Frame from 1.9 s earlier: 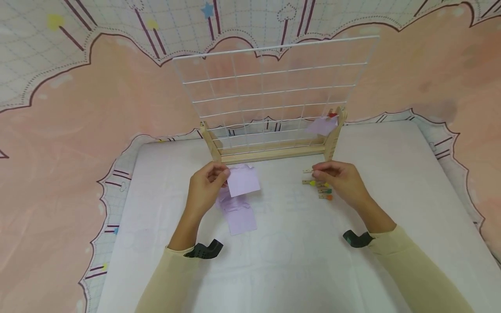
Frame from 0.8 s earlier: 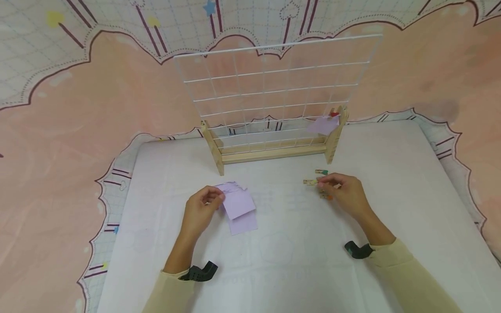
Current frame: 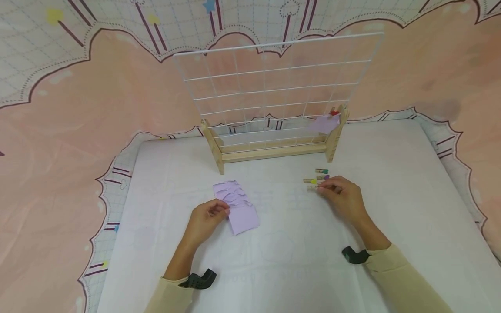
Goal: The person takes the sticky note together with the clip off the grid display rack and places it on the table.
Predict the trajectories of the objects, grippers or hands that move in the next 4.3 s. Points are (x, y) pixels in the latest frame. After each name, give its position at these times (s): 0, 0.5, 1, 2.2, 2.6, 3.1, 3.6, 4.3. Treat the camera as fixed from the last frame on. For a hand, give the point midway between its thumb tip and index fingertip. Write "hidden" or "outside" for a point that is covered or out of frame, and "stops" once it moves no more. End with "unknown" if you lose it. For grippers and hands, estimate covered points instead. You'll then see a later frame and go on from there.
purple sticky note: (243, 219) (244, 225) (245, 228) (243, 229) (244, 227) stops

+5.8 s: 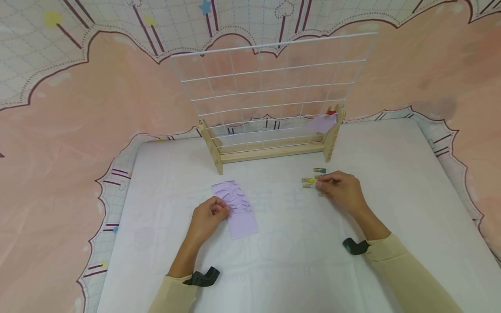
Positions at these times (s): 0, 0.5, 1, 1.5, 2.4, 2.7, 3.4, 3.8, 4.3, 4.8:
left hand: (223, 209) (224, 207) (226, 202) (233, 196) (245, 187) (249, 183) (260, 176) (266, 172) (276, 167) (280, 162)
right hand: (313, 183) (313, 182) (314, 181) (316, 179) (316, 173) (317, 170) (319, 161) (320, 156) (322, 148) (324, 143)

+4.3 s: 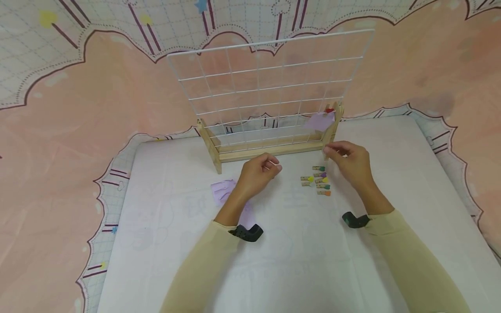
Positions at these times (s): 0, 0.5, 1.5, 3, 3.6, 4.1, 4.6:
purple sticky note: (320, 121) (320, 121) (320, 121) (320, 124) (321, 122) (320, 124) (316, 133)
left hand: (274, 165) (278, 160) (291, 143) (304, 123) (305, 124) (304, 125) (298, 132)
right hand: (320, 146) (323, 141) (325, 123) (322, 107) (321, 108) (321, 109) (326, 106)

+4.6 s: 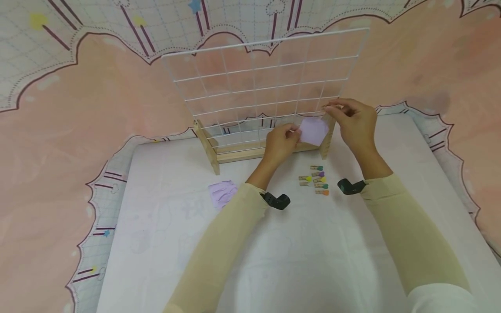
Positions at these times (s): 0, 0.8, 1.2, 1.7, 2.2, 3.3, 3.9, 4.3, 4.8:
purple sticky note: (313, 131) (298, 139) (290, 142) (284, 143) (277, 145) (262, 149) (251, 158) (249, 160) (246, 166)
wooden clip with red decoration: (322, 110) (320, 120) (321, 124) (319, 134) (319, 143) (318, 152) (316, 156) (314, 159) (312, 161)
left hand: (295, 131) (279, 140) (271, 142) (266, 145) (260, 146) (245, 153) (235, 162) (233, 165) (230, 172)
right hand: (322, 104) (321, 119) (321, 123) (319, 133) (318, 141) (318, 153) (316, 158) (315, 160) (312, 162)

